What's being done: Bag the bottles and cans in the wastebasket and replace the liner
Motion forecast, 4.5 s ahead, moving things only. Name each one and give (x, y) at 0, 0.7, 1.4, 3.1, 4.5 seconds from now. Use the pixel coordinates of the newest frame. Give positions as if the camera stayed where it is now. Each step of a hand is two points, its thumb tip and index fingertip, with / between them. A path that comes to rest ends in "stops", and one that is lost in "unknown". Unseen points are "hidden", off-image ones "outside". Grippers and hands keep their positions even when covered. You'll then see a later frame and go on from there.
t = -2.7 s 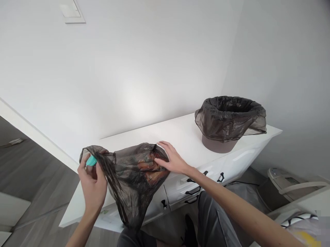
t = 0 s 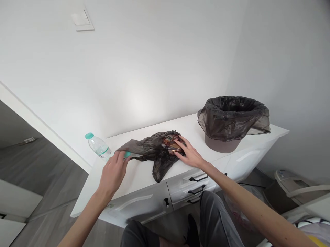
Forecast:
loose black plastic trash bag: (156, 151) (155, 152) (156, 151) (162, 153) (159, 158)
clear plastic bottle with teal cap: (137, 152) (86, 164) (87, 158) stops
left hand: (129, 158)/(127, 154) (81, 151)/(77, 147) (89, 150)/(66, 144) unknown
right hand: (176, 153)/(174, 140) (176, 153)/(175, 140) (178, 149)/(177, 137) (181, 141)/(182, 137) (183, 144)/(182, 141)

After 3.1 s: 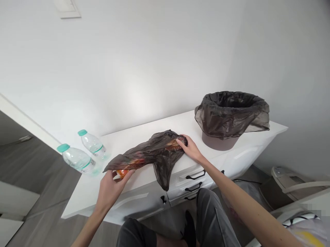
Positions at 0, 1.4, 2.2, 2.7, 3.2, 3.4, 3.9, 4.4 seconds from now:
loose black plastic trash bag: (157, 152) (155, 157) (157, 152) (155, 148) (158, 149) (168, 160) (163, 167) (160, 168)
orange soda can: (175, 143) (175, 143) (175, 143) (174, 147) (145, 162) (126, 171) (112, 149) (108, 159)
right hand: (177, 140)/(179, 135) (179, 143)/(179, 139) (182, 138)/(178, 137) (184, 137)/(177, 136) (188, 135)/(181, 136) stops

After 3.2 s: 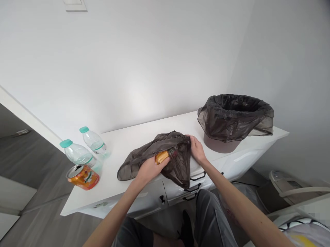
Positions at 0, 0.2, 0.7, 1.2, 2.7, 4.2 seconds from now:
loose black plastic trash bag: (160, 149) (170, 160) (164, 168) (161, 169) (160, 161) (153, 167)
orange soda can: (147, 162) (130, 170) (116, 147) (111, 157) (99, 158) (99, 158)
right hand: (191, 136)/(183, 137) (192, 138)/(185, 138) (192, 139)/(185, 139) (190, 138)/(184, 138) (219, 136)/(216, 124) (197, 167)/(188, 164)

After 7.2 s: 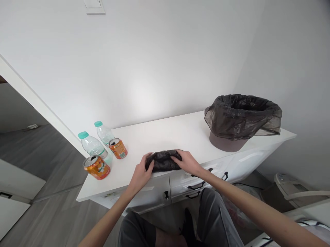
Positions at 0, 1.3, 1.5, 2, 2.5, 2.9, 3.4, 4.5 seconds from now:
loose black plastic trash bag: (164, 161) (146, 135) (161, 126) (173, 120) (178, 120) (190, 126) stops
left hand: (153, 162)/(155, 156) (147, 159)/(146, 152) (147, 160)/(146, 152) (149, 160)/(148, 154) (149, 162)/(149, 156) (146, 167)/(147, 157) (143, 168)/(144, 157) (142, 165)/(143, 156)
right hand: (171, 160)/(168, 156) (161, 154)/(164, 146) (173, 138)/(174, 134) (176, 130)/(182, 126) (179, 134)/(182, 128) (180, 146)/(182, 138) (183, 150)/(184, 143) (241, 116)/(241, 106)

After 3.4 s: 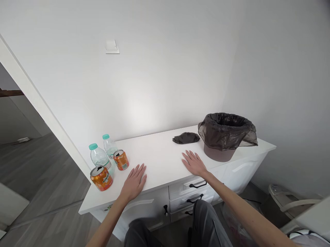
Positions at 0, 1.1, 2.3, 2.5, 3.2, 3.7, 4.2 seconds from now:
small mauve wastebasket with black liner: (225, 136) (223, 136) (223, 136) (220, 136) (170, 143) stops
right hand: (183, 161)/(183, 154) (226, 130)/(226, 122) (224, 132)/(229, 126) (223, 131)/(227, 127) (178, 139)/(181, 135) (173, 142)/(174, 136) (193, 148)/(193, 155)

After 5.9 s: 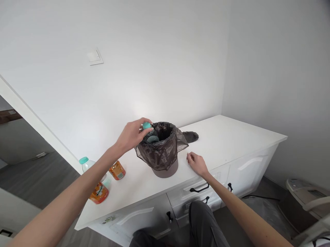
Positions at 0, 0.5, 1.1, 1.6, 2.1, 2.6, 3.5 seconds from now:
clear plastic bottle with teal cap: (90, 167) (90, 167) (90, 167) (95, 173) (129, 154) (159, 137) (161, 143)
orange soda can: (118, 170) (118, 170) (118, 170) (118, 170) (118, 170) (118, 170) (123, 160)
left hand: (152, 126)/(151, 124) (157, 135)/(156, 135) (128, 136)/(135, 144) (91, 166)/(87, 161) unknown

